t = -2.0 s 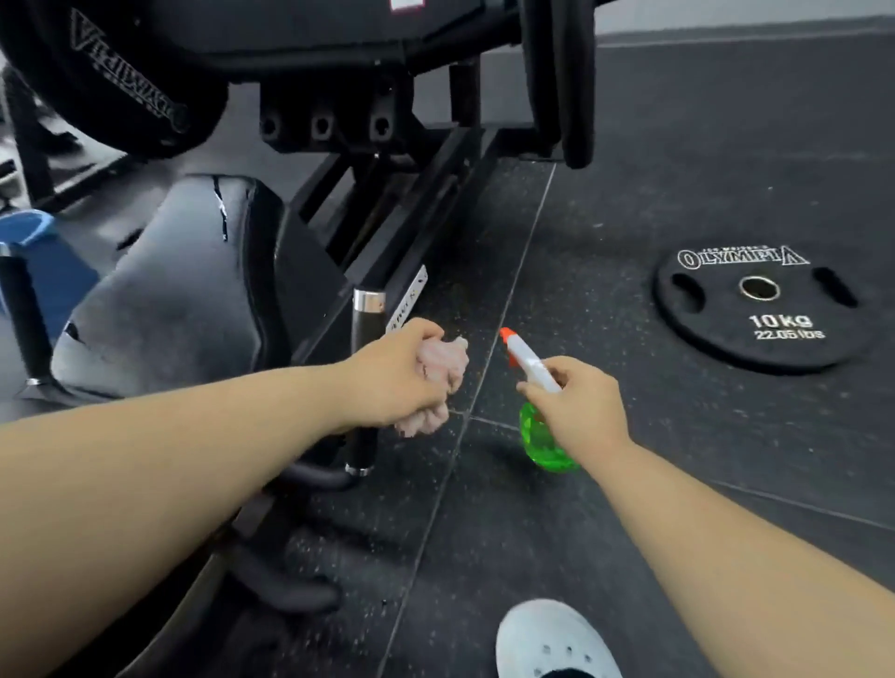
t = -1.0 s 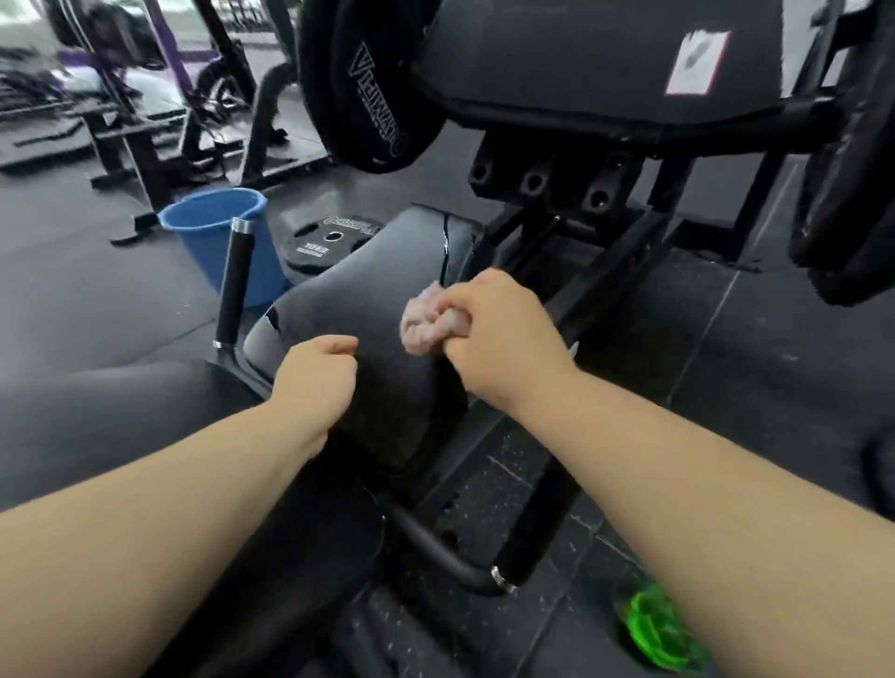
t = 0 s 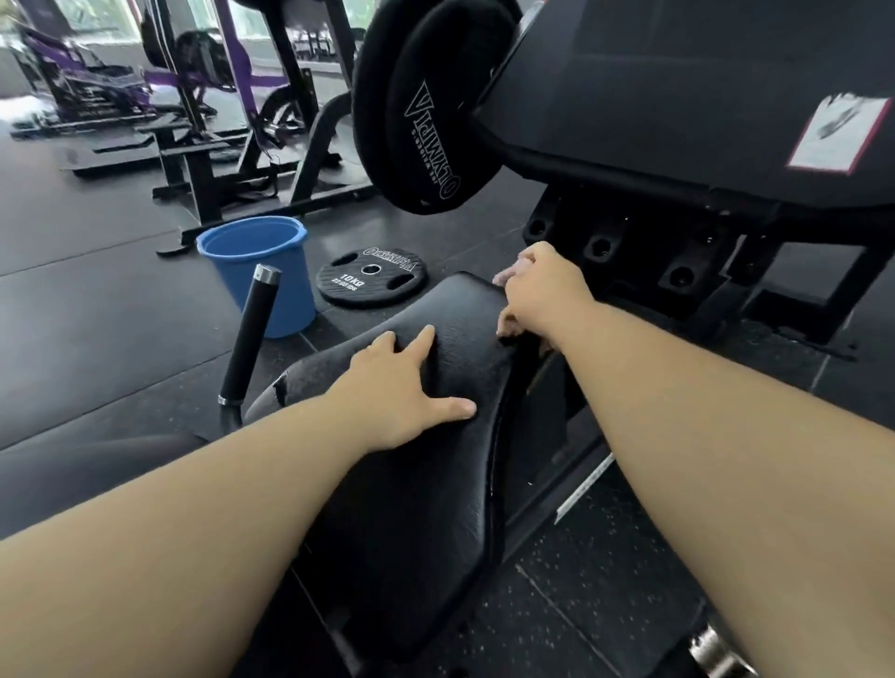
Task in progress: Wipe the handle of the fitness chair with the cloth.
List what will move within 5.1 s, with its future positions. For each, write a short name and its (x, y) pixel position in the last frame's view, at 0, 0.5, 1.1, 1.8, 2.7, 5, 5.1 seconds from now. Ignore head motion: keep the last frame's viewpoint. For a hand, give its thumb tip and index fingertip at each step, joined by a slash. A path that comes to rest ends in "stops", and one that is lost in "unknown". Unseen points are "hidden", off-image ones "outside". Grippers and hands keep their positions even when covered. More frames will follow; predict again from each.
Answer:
pink and white cloth: (512, 296) (535, 310) (517, 299) (532, 315) (511, 368) hidden outside
left hand: (475, 407)/(429, 322) (475, 412)/(434, 316) (477, 413)/(437, 316) (475, 412)/(437, 315) (436, 469)/(424, 378) (378, 548)/(410, 476) (374, 546)/(408, 489)
right hand: (499, 299)/(499, 284) (506, 290)/(486, 288) (495, 274)/(486, 290) (507, 293)/(489, 296) (529, 346)/(515, 337) unknown

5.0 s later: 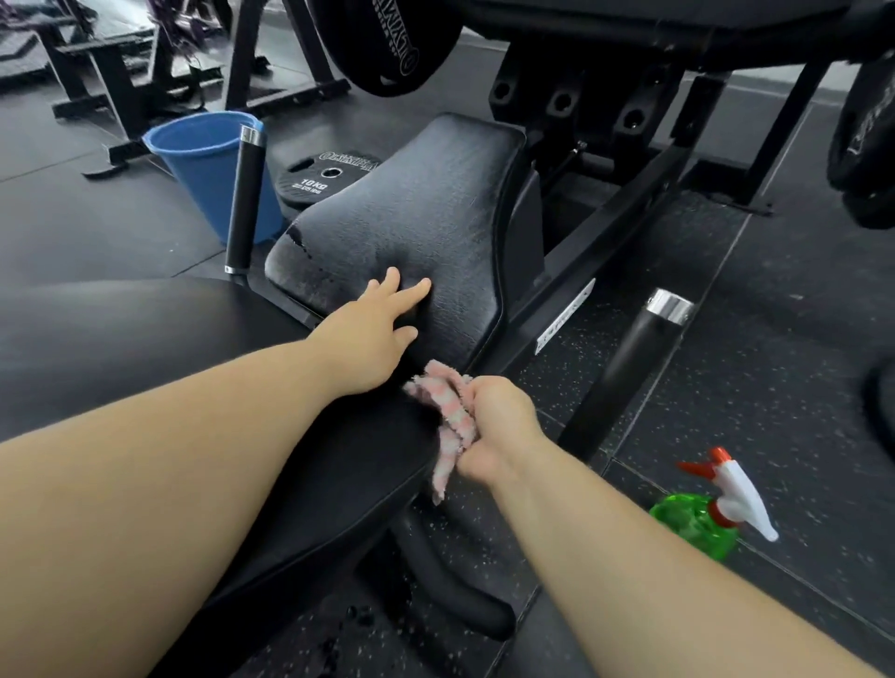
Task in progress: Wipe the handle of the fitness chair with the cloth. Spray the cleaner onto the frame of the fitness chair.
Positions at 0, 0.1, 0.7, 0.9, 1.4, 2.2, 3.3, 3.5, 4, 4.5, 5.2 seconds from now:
pink and white cloth: hidden (493, 386) (268, 201) (300, 249) (263, 225) (434, 101) (287, 206) (253, 234) (263, 237) (466, 215) (826, 367)
green spray bottle: (706, 514) (706, 514) (706, 514) (706, 514) (706, 514) (706, 514) (706, 514) (706, 514) (706, 514) (706, 514) (736, 504)
left hand: (413, 325)/(429, 273) (409, 322)/(429, 284) (277, 205)/(293, 207) (316, 262)/(323, 274) (263, 225)/(264, 229) (452, 84)/(448, 129) (296, 205)/(294, 218) (266, 254)/(262, 256) (277, 236)/(260, 258) (481, 224)/(452, 212) (823, 384)/(779, 333)

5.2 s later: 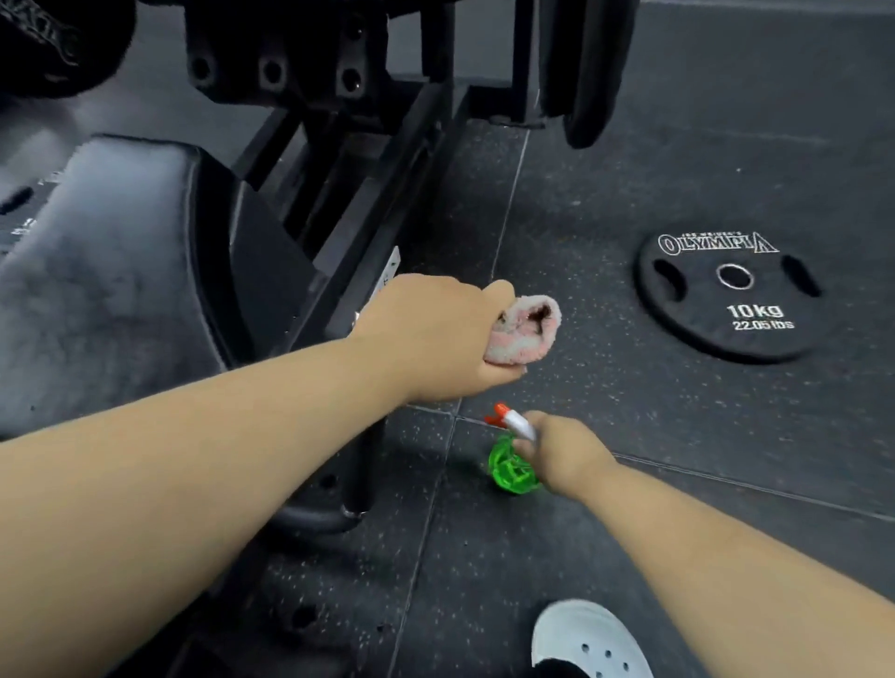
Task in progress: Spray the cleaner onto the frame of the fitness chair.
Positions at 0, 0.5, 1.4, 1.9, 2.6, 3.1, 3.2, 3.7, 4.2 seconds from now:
pink and white cloth: (522, 331) (339, 111) hidden hidden hidden hidden hidden hidden hidden
green spray bottle: (515, 454) (444, 216) hidden hidden hidden hidden hidden hidden hidden
left hand: (525, 346)/(480, 311) (412, 95)/(377, 152) unknown
right hand: (516, 443)/(522, 438) (417, 138)/(438, 142) unknown

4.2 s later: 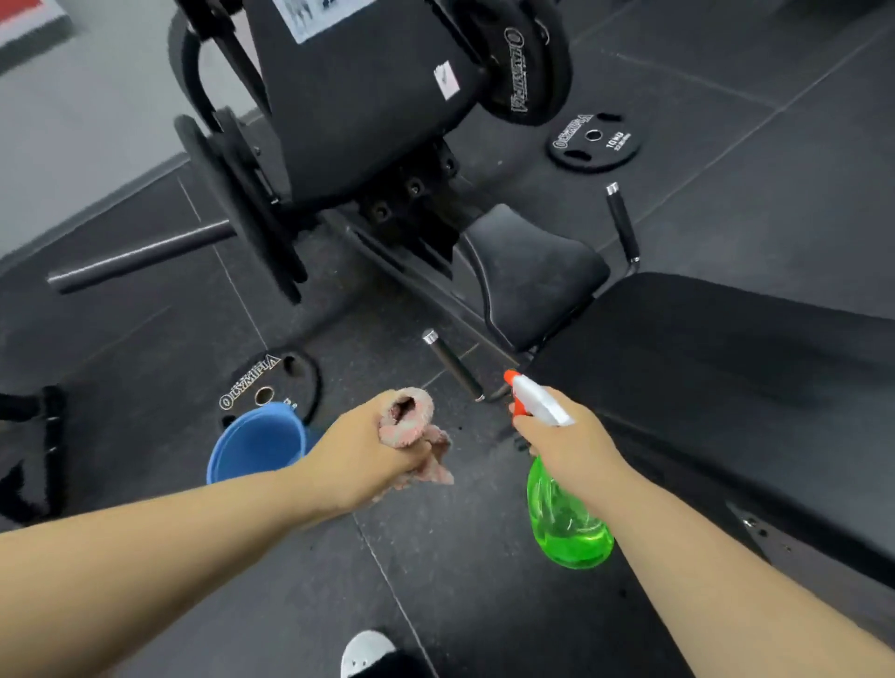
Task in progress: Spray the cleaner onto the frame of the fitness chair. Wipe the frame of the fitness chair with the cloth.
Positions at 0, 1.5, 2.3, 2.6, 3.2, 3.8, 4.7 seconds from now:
pink and white cloth: (413, 433) (462, 420) (458, 425) (466, 429) (509, 432) (565, 425) (544, 423)
green spray bottle: (562, 486) (531, 493) (518, 486) (522, 486) (586, 493) (578, 493) (578, 493)
left hand: (412, 446)/(408, 437) (468, 426)/(466, 421) (462, 432)/(462, 428) (471, 436)/(464, 428) (511, 445)/(512, 427) (516, 437)/(512, 418) (520, 441)/(524, 446)
right hand: (514, 421)/(503, 380) (518, 449)/(515, 447) (515, 441)/(513, 443) (525, 446)/(521, 446) (599, 487)/(604, 481) (558, 417)/(563, 412) (529, 418)/(527, 429)

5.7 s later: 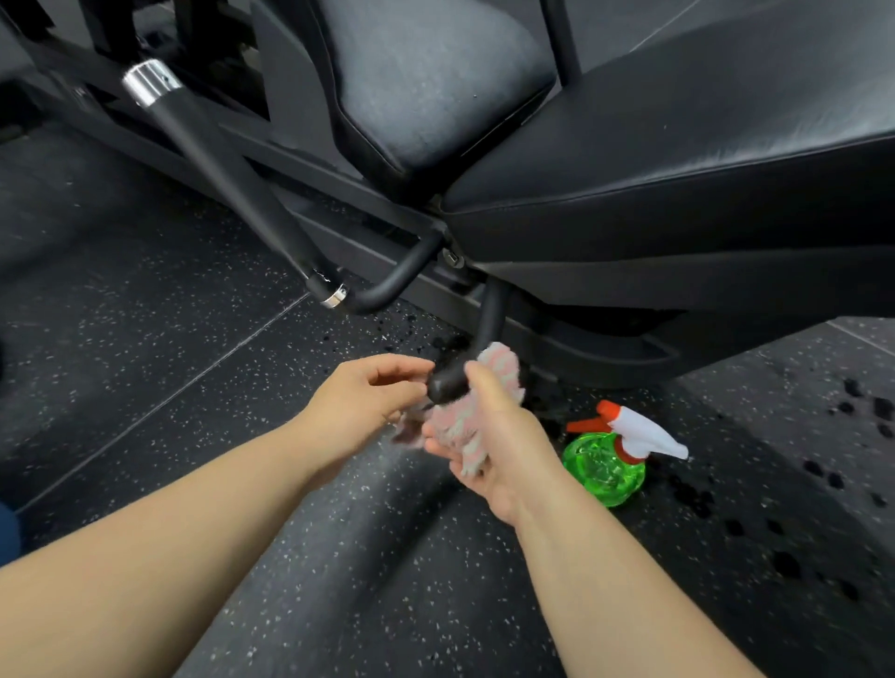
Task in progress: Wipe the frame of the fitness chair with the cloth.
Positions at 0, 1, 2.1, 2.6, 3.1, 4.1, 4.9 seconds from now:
pink and white cloth: (468, 412) (442, 456) (444, 366) (498, 297) (443, 376) (363, 275) (347, 295)
left hand: (423, 391)/(440, 373) (419, 436)/(434, 445) (441, 381)/(441, 391) (529, 318)/(540, 314) (444, 406)/(429, 419) (253, 189)/(263, 185) unknown
right hand: (466, 367)/(443, 405) (464, 406)/(462, 432) (548, 333)/(538, 310) (546, 335)/(536, 307) (518, 330)/(504, 306) (359, 271)/(341, 278) (364, 308)/(351, 303)

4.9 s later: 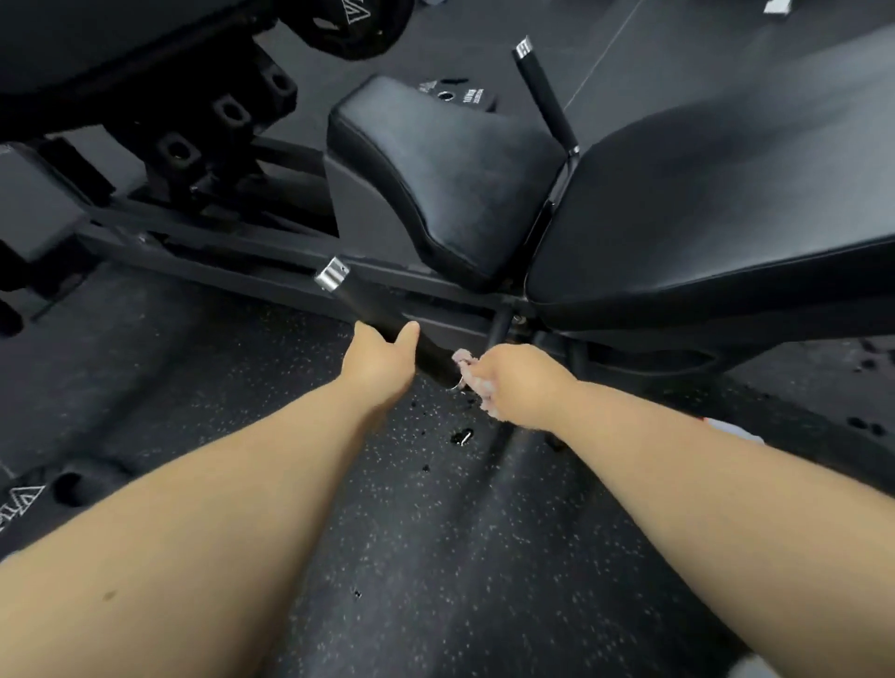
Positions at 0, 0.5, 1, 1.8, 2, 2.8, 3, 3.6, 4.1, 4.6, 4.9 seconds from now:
pink and white cloth: (474, 380) (486, 318) (493, 306) (504, 323) (506, 328) (491, 338) (497, 317) (475, 380) (382, 303) (354, 257) (440, 370)
right hand: (488, 386)/(480, 386) (503, 334)/(486, 309) (504, 331)/(495, 291) unknown

